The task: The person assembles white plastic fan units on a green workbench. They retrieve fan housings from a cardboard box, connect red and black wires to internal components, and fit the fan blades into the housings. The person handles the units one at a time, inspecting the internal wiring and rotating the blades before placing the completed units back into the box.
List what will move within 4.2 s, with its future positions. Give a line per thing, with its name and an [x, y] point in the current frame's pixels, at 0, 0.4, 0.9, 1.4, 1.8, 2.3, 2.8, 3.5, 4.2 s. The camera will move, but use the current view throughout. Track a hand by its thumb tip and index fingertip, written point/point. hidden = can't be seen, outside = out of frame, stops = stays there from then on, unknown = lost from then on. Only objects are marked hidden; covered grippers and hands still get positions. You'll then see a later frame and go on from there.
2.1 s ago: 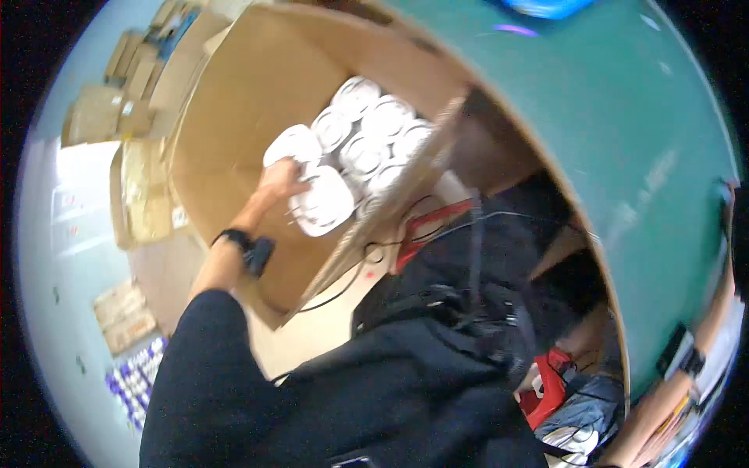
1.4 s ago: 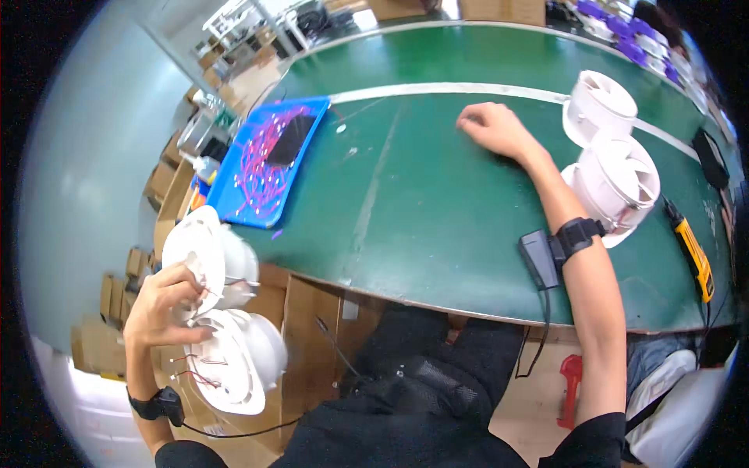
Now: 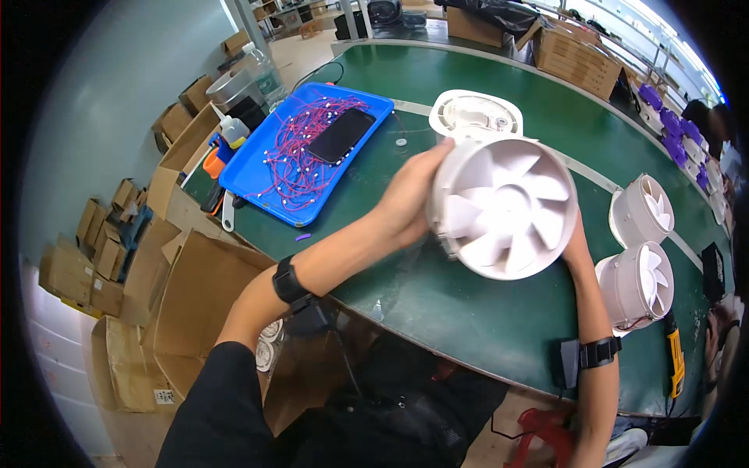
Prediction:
white plastic fan unit with red wires: [503, 207] [520, 258] [519, 223] [537, 210] [518, 223] [510, 229] stops
left hand: [452, 141]/[478, 151] [485, 198]/[504, 188] [472, 192]/[492, 197] [469, 161]/[461, 174] [499, 262]/[509, 151] [419, 133]/[414, 140] [399, 160]/[384, 162] [405, 155]/[390, 161] [411, 146]/[396, 151]
right hand: [538, 205]/[541, 189] [590, 202]/[566, 184] [517, 288]/[573, 179] [582, 229]/[565, 194] [523, 256]/[561, 184] [534, 256]/[561, 190] [545, 249]/[564, 187] [546, 254]/[564, 187] [541, 254]/[562, 186]

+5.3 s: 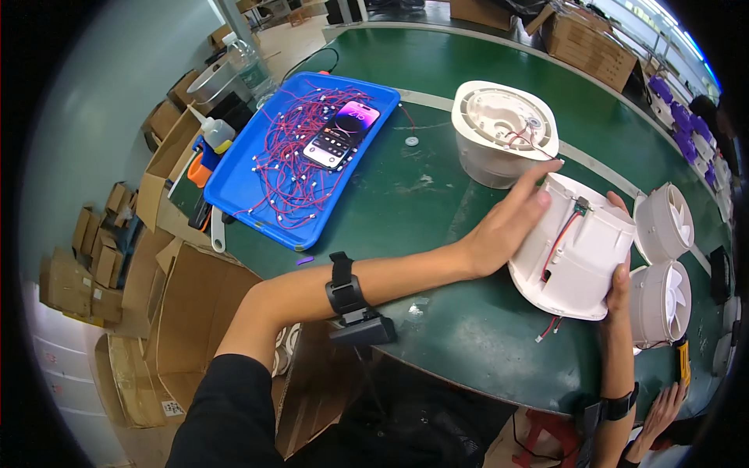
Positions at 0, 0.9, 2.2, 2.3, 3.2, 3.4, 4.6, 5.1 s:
white plastic fan unit with red wires: [571, 248] [572, 241] [556, 235] [557, 231] [578, 218] [569, 235] [545, 259] [543, 262]
left hand: [548, 194]/[556, 167] [538, 227]/[532, 156] [510, 215]/[534, 236] [513, 218]/[535, 240] [516, 189]/[531, 171] [511, 176]/[534, 169] [506, 203]/[516, 189] [503, 201]/[509, 191]
right hand: [622, 269]/[609, 198] [629, 231]/[594, 196] [562, 331]/[612, 203] [552, 317]/[615, 205] [570, 296]/[625, 202] [559, 304]/[628, 207] [548, 306]/[590, 220] [541, 308]/[581, 224]

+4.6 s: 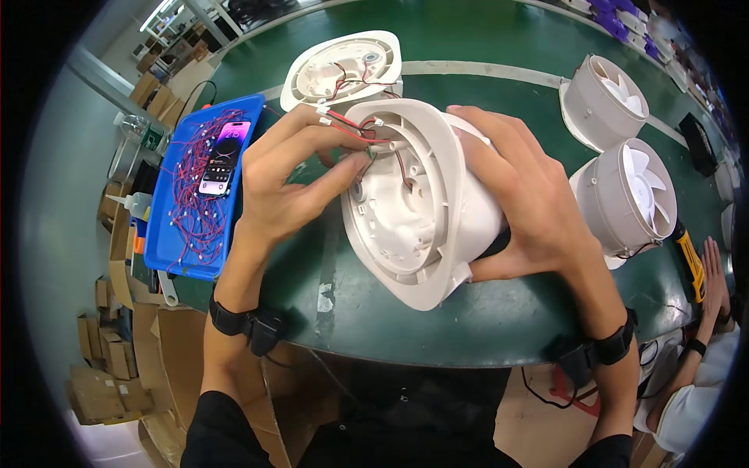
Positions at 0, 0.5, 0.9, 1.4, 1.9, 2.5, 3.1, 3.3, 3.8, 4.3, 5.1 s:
white plastic fan unit with red wires: [424, 201] [422, 205] [421, 207] [419, 211] [416, 215] [414, 203] [417, 196] [416, 196] [416, 198] [415, 198] [421, 198]
left hand: [357, 159]/[356, 140] [351, 158]/[346, 146] [347, 164]/[345, 150] [345, 167]/[342, 153] [346, 178]/[335, 159] [355, 165]/[345, 144] [362, 156]/[360, 138] [362, 155]/[359, 136] [352, 156]/[347, 142] [354, 160]/[356, 139] [370, 170]/[371, 146]
right hand: [464, 251]/[449, 133] [456, 256]/[435, 142] [455, 257]/[429, 148] [454, 261]/[424, 158] [449, 268]/[414, 168] [453, 259]/[436, 144] [455, 252]/[443, 129] [453, 254]/[441, 131] [459, 259]/[421, 138] [455, 255]/[431, 138] [473, 266]/[461, 124]

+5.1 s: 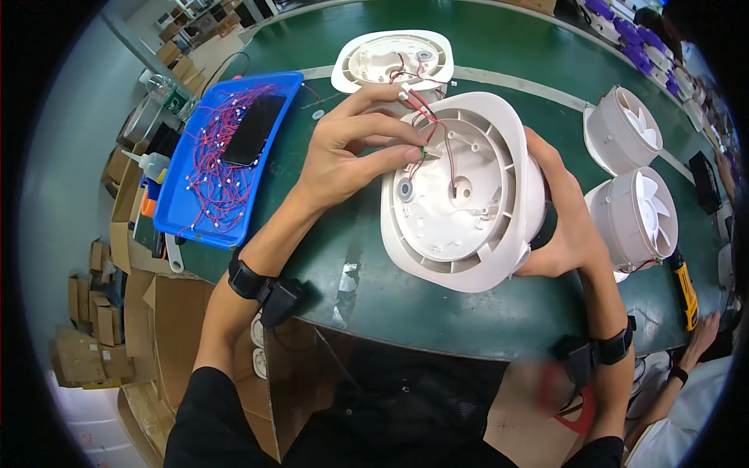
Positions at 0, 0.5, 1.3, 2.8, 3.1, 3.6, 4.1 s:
white plastic fan unit with red wires: [461, 191] [461, 188] [458, 183] [474, 178] [473, 176] [465, 189] [446, 180]
left hand: [414, 158]/[419, 137] [413, 151]/[416, 137] [414, 143]/[412, 136] [420, 136]/[425, 122] [419, 133]/[422, 120] [410, 140]/[413, 128] [384, 149]/[402, 152]
right hand: [499, 260]/[509, 130] [494, 258]/[504, 125] [477, 243]/[455, 162] [495, 237]/[500, 127] [493, 235]/[496, 128] [483, 245]/[471, 158] [474, 215]/[428, 213]

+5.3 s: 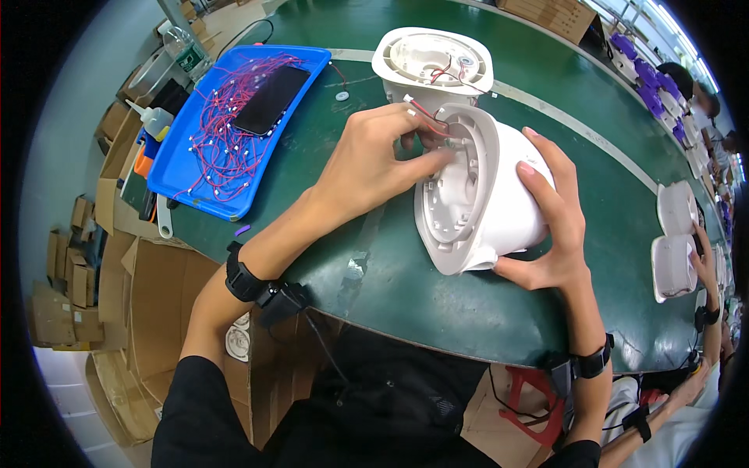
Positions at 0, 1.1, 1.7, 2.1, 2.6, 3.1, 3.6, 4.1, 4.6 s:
white plastic fan unit with red wires: [481, 190] [489, 189] [489, 191] [490, 191] [517, 183] [525, 172] [511, 146] [525, 184] [538, 186]
left hand: [447, 159]/[442, 132] [441, 150]/[444, 134] [439, 146]/[443, 131] [440, 147]/[449, 129] [421, 133]/[410, 137] [496, 220]/[510, 90] [458, 92]/[476, 88] [452, 143]/[483, 149] [472, 149]/[456, 157]
right hand: [489, 249]/[515, 165] [497, 249]/[524, 160] [496, 251]/[521, 164] [499, 251]/[520, 165] [537, 221]/[557, 133] [572, 165]/[563, 128] [604, 157]/[561, 124] [583, 233]/[588, 127] [616, 187]/[577, 154]

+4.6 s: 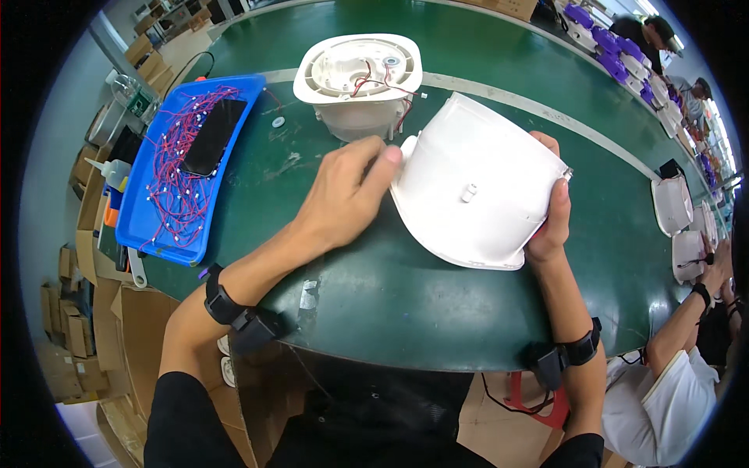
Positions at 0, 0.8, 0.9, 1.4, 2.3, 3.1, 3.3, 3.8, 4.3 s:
white plastic fan unit with red wires: [477, 185] [482, 193] [483, 183] [522, 158] [496, 169] [469, 170] [466, 168] [462, 179] [478, 184]
left hand: [400, 160]/[390, 167] [415, 180]/[423, 171] [397, 152]/[414, 170] [369, 125]/[408, 153] [404, 170]/[401, 183] [422, 223]/[393, 108] [420, 246]/[423, 141] [410, 227]/[435, 154] [414, 220]/[462, 187]
right hand: [564, 173]/[520, 140] [569, 155]/[509, 140] [570, 155]/[507, 136] [588, 164]/[556, 136] [585, 162]/[540, 143] [476, 251]/[539, 122] [548, 171]/[570, 106] [529, 156]/[494, 127] [554, 159]/[511, 118]

